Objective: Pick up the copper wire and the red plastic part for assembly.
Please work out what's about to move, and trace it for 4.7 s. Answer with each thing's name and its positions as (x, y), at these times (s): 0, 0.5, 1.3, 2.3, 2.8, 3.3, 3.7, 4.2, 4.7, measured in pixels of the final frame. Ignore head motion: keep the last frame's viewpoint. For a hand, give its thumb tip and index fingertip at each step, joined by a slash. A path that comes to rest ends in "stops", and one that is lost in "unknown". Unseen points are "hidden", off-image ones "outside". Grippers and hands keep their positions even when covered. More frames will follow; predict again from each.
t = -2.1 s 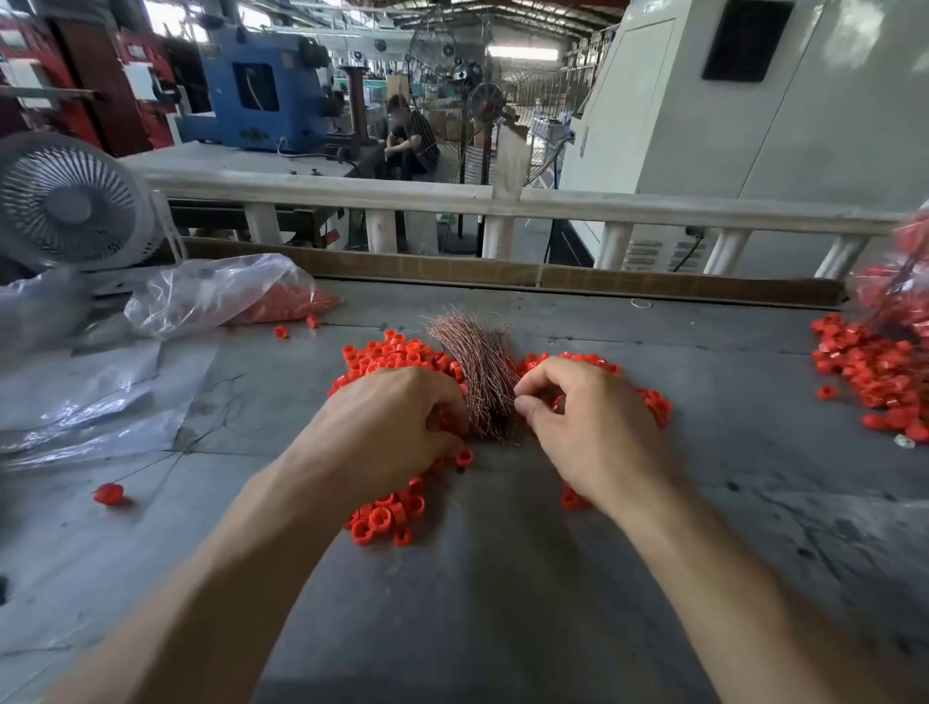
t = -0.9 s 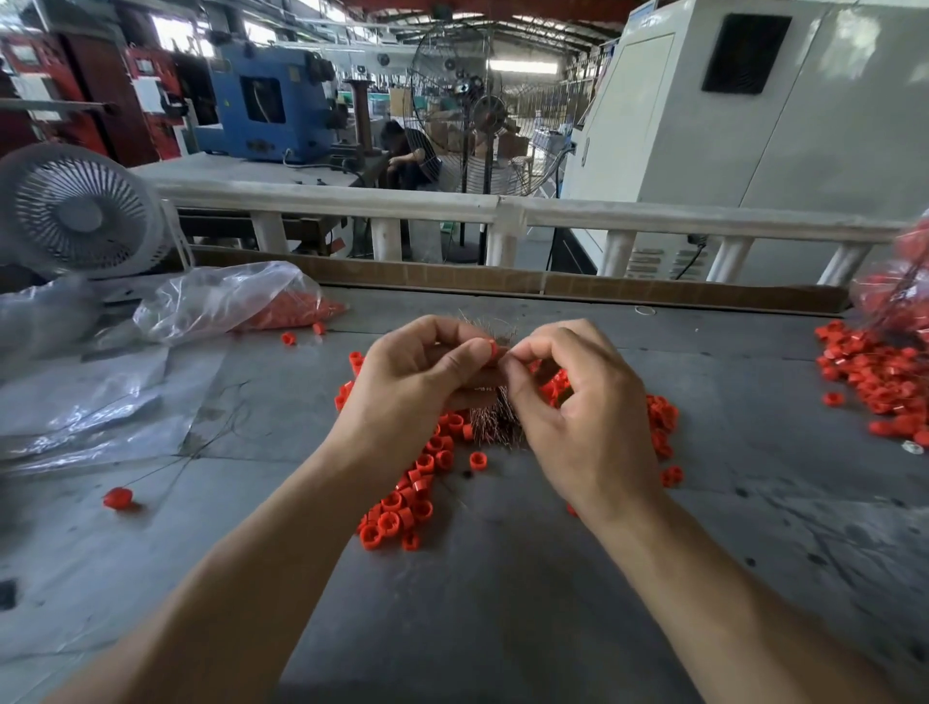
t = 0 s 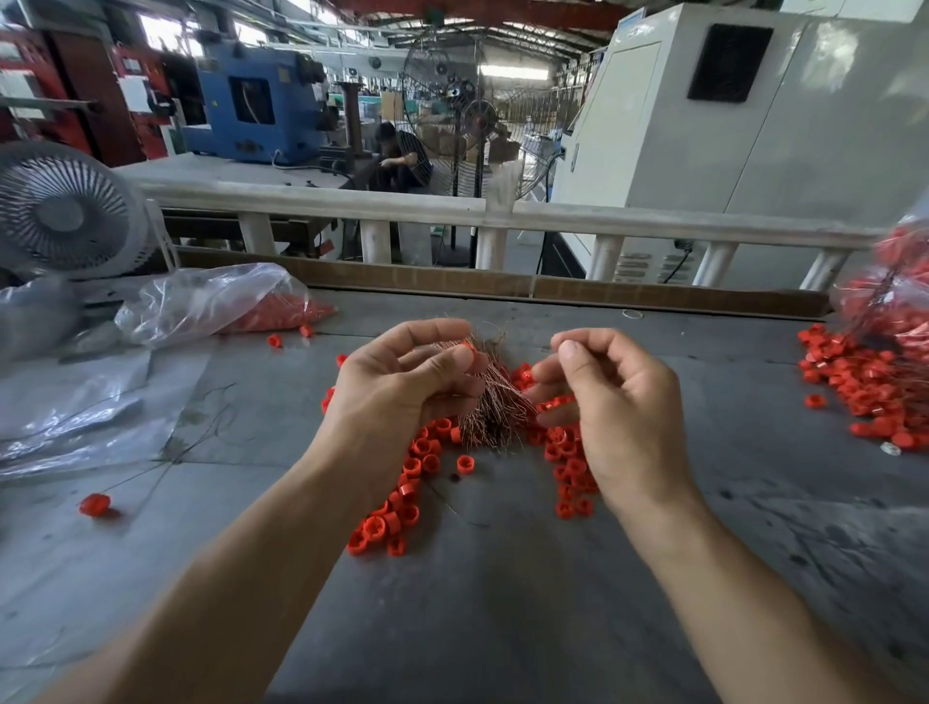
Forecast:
red plastic cap: (469, 350) (487, 360) (519, 386) (503, 370) (482, 362) (485, 364) (478, 363) (483, 365) (488, 366)
thin copper wire: (543, 353) (597, 394) (639, 363) (509, 380) (498, 372) (503, 371) (503, 365) (508, 376) (501, 372)
left hand: (463, 357)/(467, 338) (477, 372)/(491, 354) (509, 382)/(525, 392) (498, 376)/(494, 373) (488, 378)/(497, 354) (481, 375)/(501, 352) (491, 382)/(485, 356) (473, 373)/(482, 361) (486, 380)/(485, 360)
right hand: (567, 346)/(553, 348) (635, 303)/(621, 303) (625, 327)/(615, 322) (506, 385)/(502, 403) (505, 382)/(500, 386) (518, 369)/(499, 383) (520, 367)/(507, 361) (528, 364)/(518, 362) (509, 374)/(498, 383)

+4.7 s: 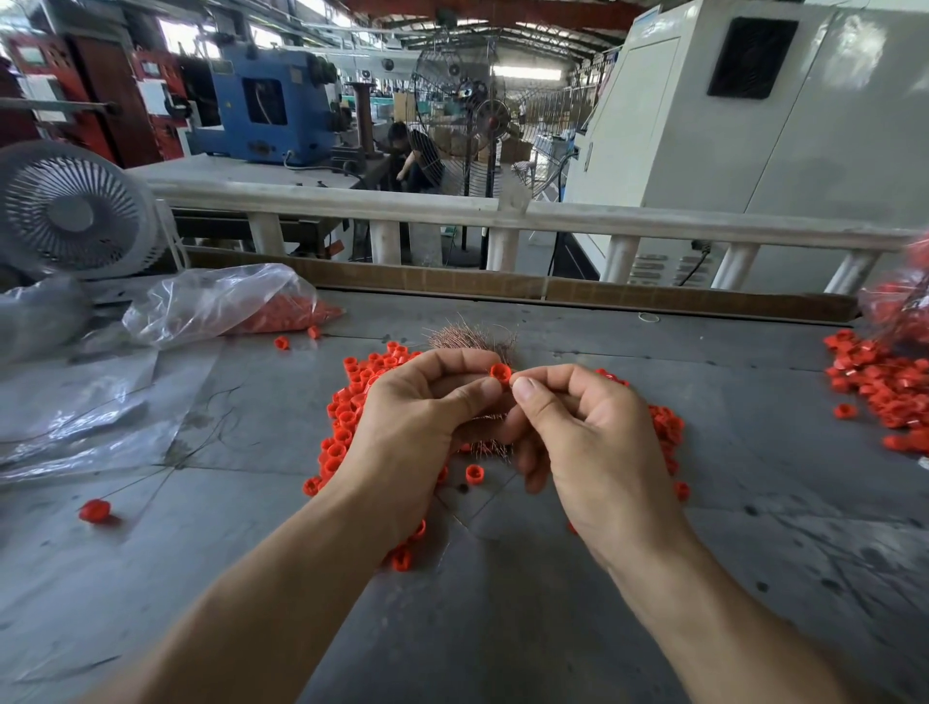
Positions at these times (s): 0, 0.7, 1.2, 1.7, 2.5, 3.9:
thin copper wire: (512, 379) (526, 380) (522, 382) (515, 382) (518, 379) (535, 400)
left hand: (497, 388)/(496, 366) (496, 384)/(511, 372) (498, 392)/(502, 377) (490, 396)/(508, 377) (488, 392)/(508, 374) (495, 387)/(517, 377)
right hand: (521, 381)/(509, 391) (533, 375)/(525, 390) (526, 380)/(524, 393) (520, 380)/(518, 395) (530, 382)/(512, 391) (585, 423)/(596, 423)

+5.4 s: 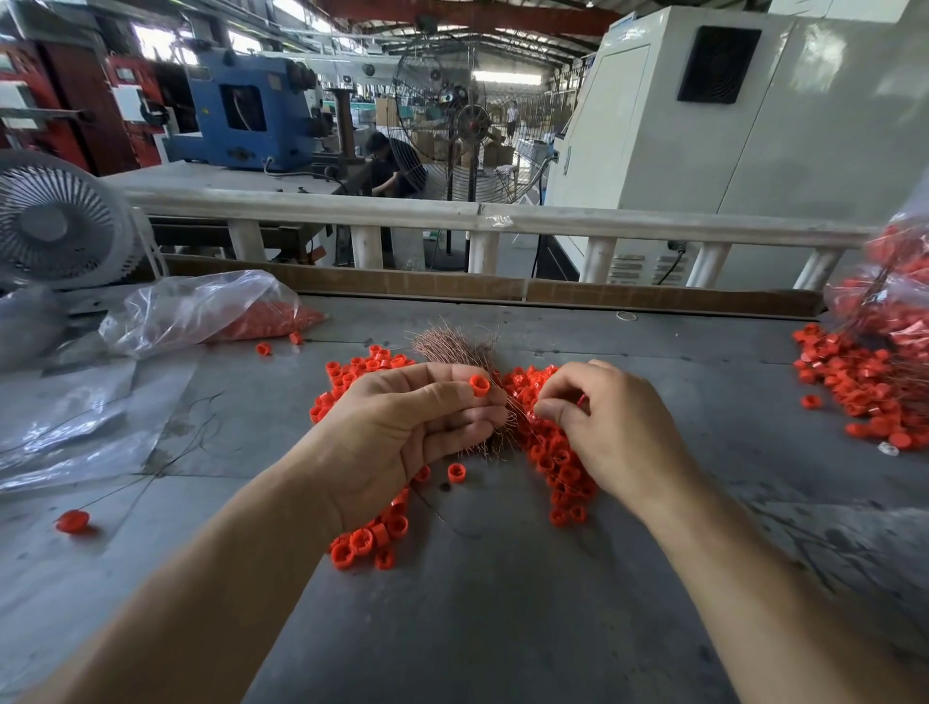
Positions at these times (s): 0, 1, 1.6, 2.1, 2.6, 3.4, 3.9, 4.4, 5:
thin copper wire: (511, 404) hidden hidden hidden hidden hidden hidden hidden (466, 340)
left hand: (476, 389)/(494, 381) (476, 392)/(491, 384) (480, 393)/(494, 385) (482, 388)/(494, 379) (482, 389)/(492, 380) (479, 392)/(491, 384) (475, 386)/(484, 379) (485, 383)/(503, 382) (469, 359)/(506, 379)
right hand: (534, 400)/(543, 406) (500, 384)/(487, 364) (497, 389)/(490, 380) (501, 379)/(501, 380) (501, 382)/(502, 382) (501, 385)/(497, 384) (492, 395)/(478, 375) (510, 389)/(505, 381) (489, 380)/(485, 370)

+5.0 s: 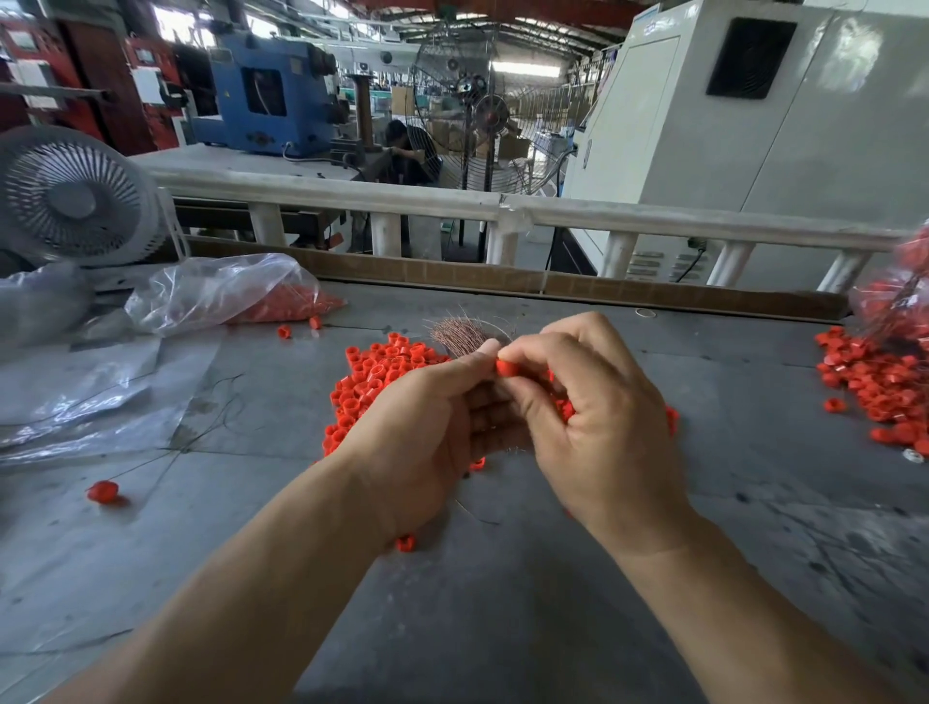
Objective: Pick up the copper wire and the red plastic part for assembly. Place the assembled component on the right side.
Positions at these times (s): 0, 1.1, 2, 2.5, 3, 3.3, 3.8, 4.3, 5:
red plastic cap: (505, 367) (526, 363) hidden hidden hidden hidden (716, 436) stops
red plastic insert: (507, 364) (527, 361) hidden hidden hidden hidden hidden hidden hidden
left hand: (495, 348)/(531, 369) (452, 328)/(454, 336) (410, 324)/(425, 332) (416, 334)/(431, 342) (430, 341)/(445, 354) (435, 347)/(450, 360) (437, 350)/(450, 362) (435, 374)/(442, 381) (511, 393)/(522, 362)
right hand: (516, 369)/(512, 359) (524, 371)/(527, 365) (703, 380)/(707, 378) (713, 437)/(717, 431) (713, 404)/(719, 400) (705, 417)/(715, 423) (698, 392)/(707, 405) (523, 385)/(536, 395) (540, 344)/(541, 356)

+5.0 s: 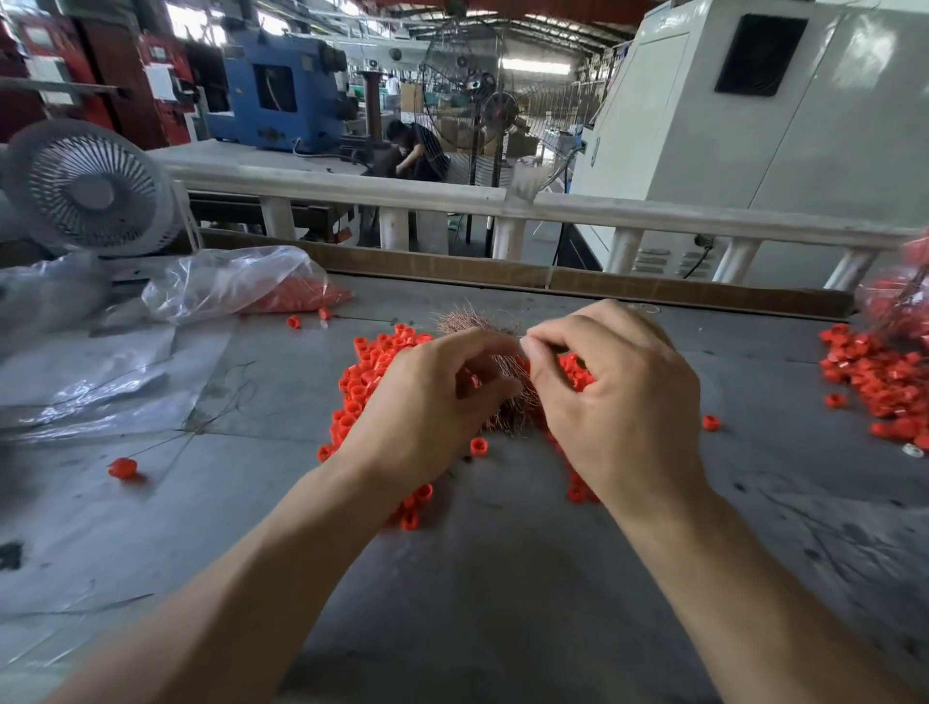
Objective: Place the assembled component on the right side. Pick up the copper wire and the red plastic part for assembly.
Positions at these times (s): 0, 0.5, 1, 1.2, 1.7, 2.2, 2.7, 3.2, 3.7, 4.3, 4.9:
thin copper wire: (520, 345) (507, 341) (511, 350) (549, 330) (637, 367) (558, 352) (519, 347) (522, 348) (526, 350) (524, 354) (518, 362)
red plastic cap: hidden hidden hidden hidden hidden (438, 383) (505, 338) (509, 342) (514, 341) (514, 345) (508, 334)
left hand: (514, 380)/(525, 350) (504, 365)/(509, 361) (506, 336)/(503, 338) (459, 316)/(457, 330) (480, 442)/(478, 421) (459, 384)/(469, 370) (505, 362)/(512, 325) (496, 361)/(523, 325) (500, 353)/(518, 326) (495, 354)/(516, 331) (496, 345)/(507, 331)
right hand: (543, 332)/(543, 344) (522, 347)/(497, 325) (518, 356)/(503, 343) (565, 332)/(554, 337) (627, 323)/(620, 329) (571, 342)/(561, 348) (530, 348)/(521, 355) (529, 348)/(524, 365) (529, 350)/(523, 367) (529, 351)/(520, 364) (537, 357)/(512, 349)

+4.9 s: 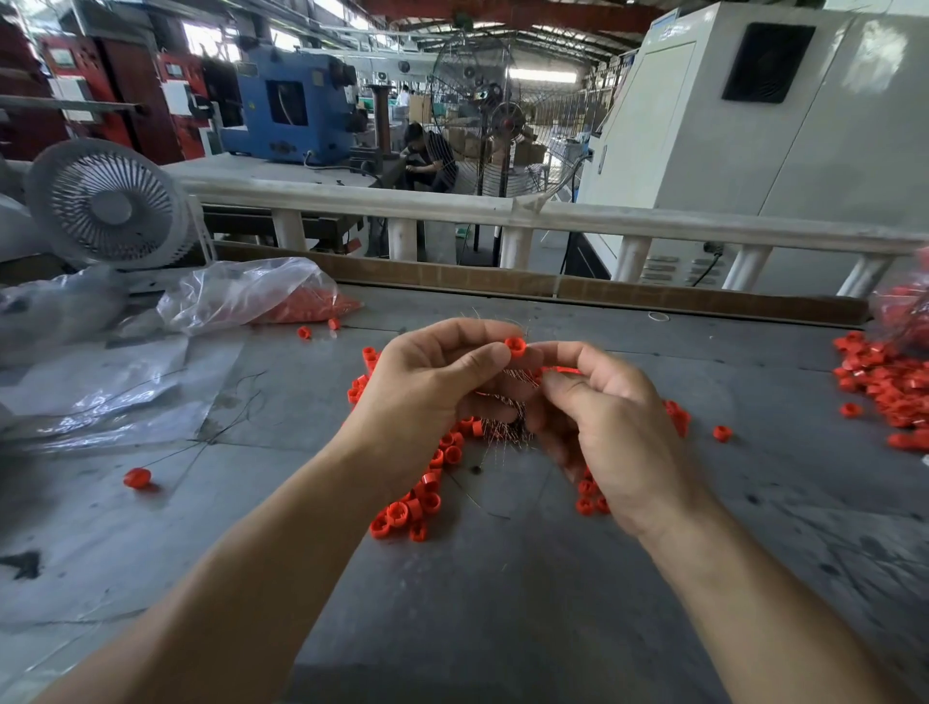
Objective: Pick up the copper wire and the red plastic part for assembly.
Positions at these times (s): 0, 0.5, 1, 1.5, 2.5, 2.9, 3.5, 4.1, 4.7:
thin copper wire: (525, 373) (533, 387) (537, 392) (537, 393) (522, 457) (519, 466) (515, 474) (520, 474) (519, 432)
red plastic cap: (515, 345) (507, 353) (511, 362) (510, 361) (528, 368) (528, 367) (528, 368) (525, 366) (534, 364)
left hand: (503, 356)/(514, 343) (498, 356)/(511, 349) (499, 364)/(511, 359) (499, 363)/(510, 360) (519, 374)/(531, 369) (519, 373)/(531, 368) (517, 375)/(527, 368) (516, 370)/(527, 373) (518, 369)/(534, 372)
right hand: (544, 368)/(519, 361) (594, 366)/(589, 362) (589, 448)/(595, 447) (584, 456)/(597, 454) (551, 358)/(543, 351) (540, 368)/(533, 357) (538, 375)/(529, 366) (530, 378)/(530, 365) (538, 365)/(538, 365)

